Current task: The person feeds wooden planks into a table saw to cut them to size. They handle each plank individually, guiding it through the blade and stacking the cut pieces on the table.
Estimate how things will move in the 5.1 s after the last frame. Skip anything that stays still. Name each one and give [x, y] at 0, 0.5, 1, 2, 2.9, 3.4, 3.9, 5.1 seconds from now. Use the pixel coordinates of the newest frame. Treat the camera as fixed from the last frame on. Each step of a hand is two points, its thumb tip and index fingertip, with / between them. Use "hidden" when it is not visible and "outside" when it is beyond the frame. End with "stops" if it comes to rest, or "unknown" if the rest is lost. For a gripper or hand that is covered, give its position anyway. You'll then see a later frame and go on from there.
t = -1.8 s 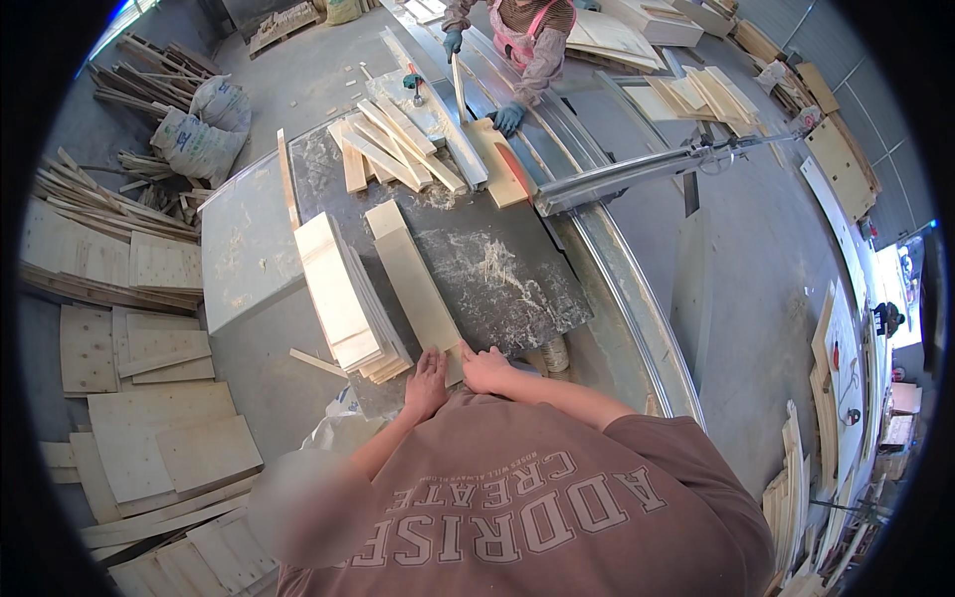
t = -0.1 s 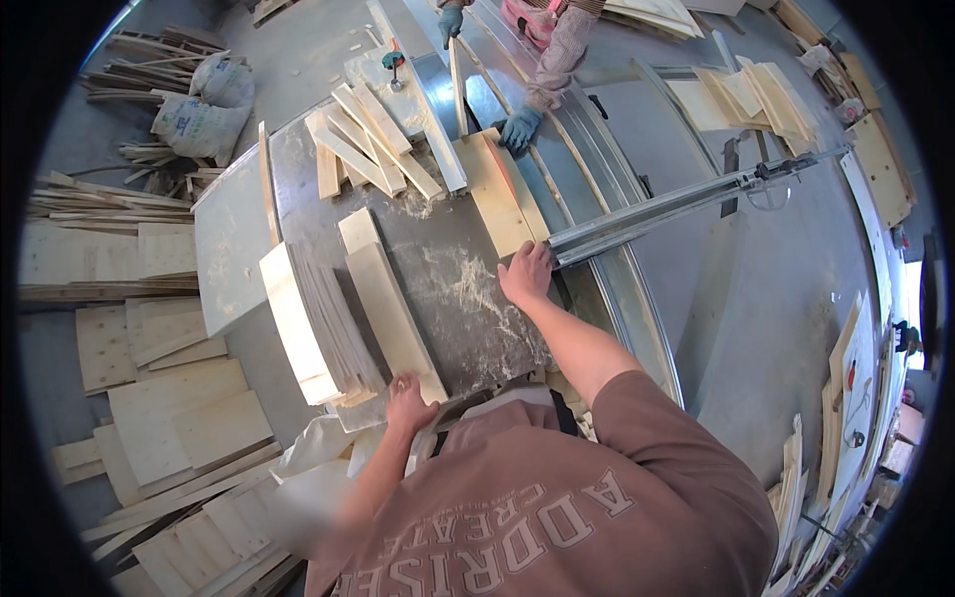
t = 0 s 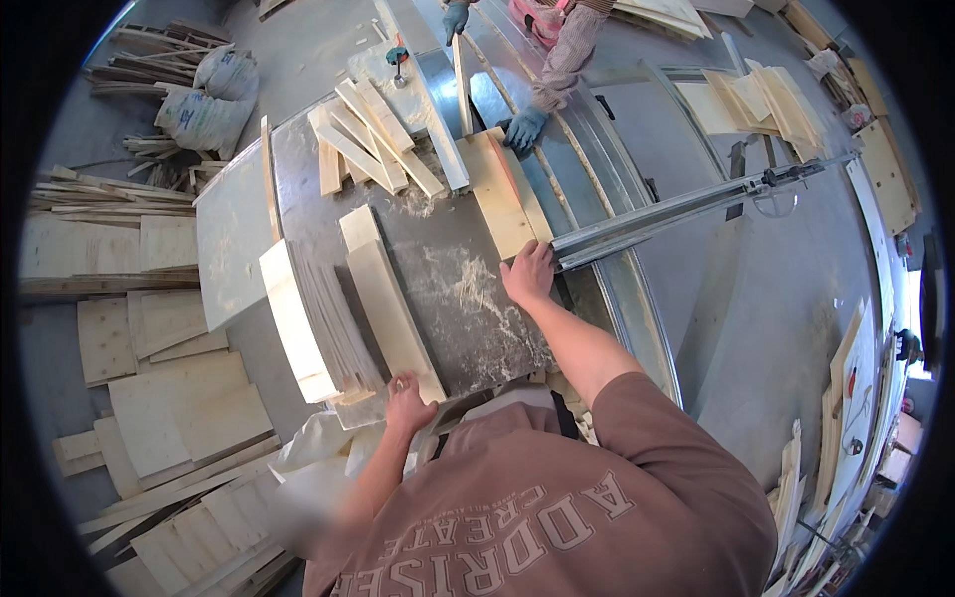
light wooden plank with a small knot: [498, 199] [503, 218] [488, 299] [383, 327] [384, 333] [519, 331] [522, 303] [530, 307]
left hand: [432, 405]/[407, 370] [435, 405]/[407, 370] [437, 403]/[411, 372] [437, 370]/[380, 361] [432, 376]/[390, 367] [463, 405]/[428, 364] [438, 416]/[407, 389] [441, 421]/[410, 394]
right hand: [504, 266]/[533, 249] [507, 282]/[546, 259] [506, 361]/[536, 331] [458, 419]/[470, 395] [461, 404]/[472, 396] [514, 339]/[510, 343] [513, 314]/[514, 317] [521, 317]/[523, 318]

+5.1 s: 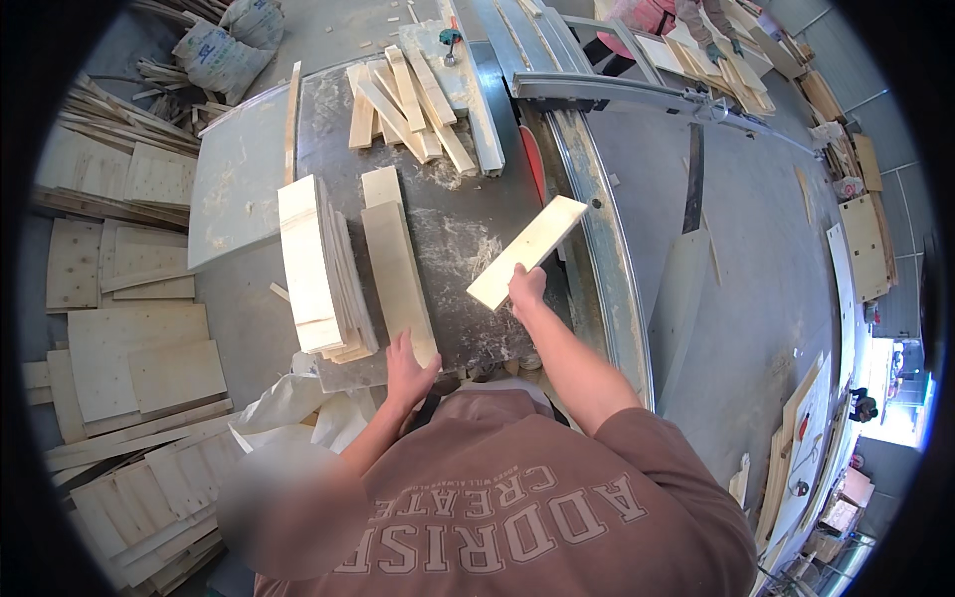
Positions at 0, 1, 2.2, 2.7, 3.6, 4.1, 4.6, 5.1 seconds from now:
light wooden plank with a small knot: [527, 252] [429, 337] [391, 287] [391, 279] [390, 291] stops
left hand: [435, 357]/[404, 328] [383, 251]/[376, 209] [437, 345]/[380, 320] [426, 337]/[377, 312] [441, 367]/[412, 329] [438, 364]/[409, 346] [428, 361]/[402, 344] [423, 364]/[400, 341]
right hand: [516, 265]/[516, 270] [491, 367]/[464, 363] [458, 376]/[472, 373] [457, 373]/[471, 372] [460, 368]/[474, 368] [466, 380]/[477, 378] stops

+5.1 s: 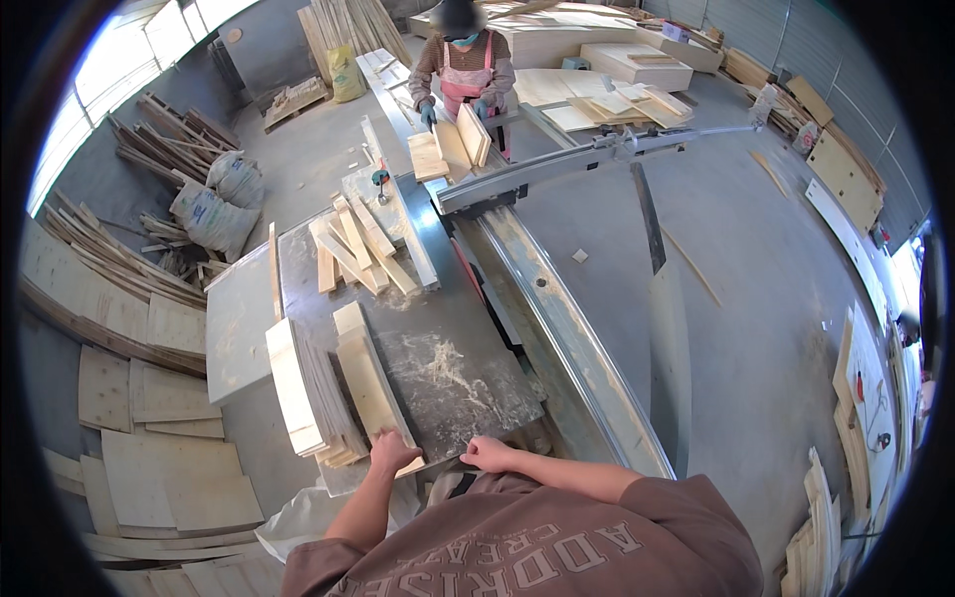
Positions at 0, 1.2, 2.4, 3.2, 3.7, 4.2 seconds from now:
left hand: [419, 454]/[396, 439] [419, 460]/[388, 435] [422, 462]/[393, 434] [422, 462]/[393, 433] [417, 458]/[394, 434] [389, 399]/[355, 380]
right hand: [458, 459]/[470, 458] [471, 245]/[491, 193] [466, 466]/[460, 447] [468, 471]/[467, 454] [470, 466]/[471, 452] [533, 376]/[545, 377]

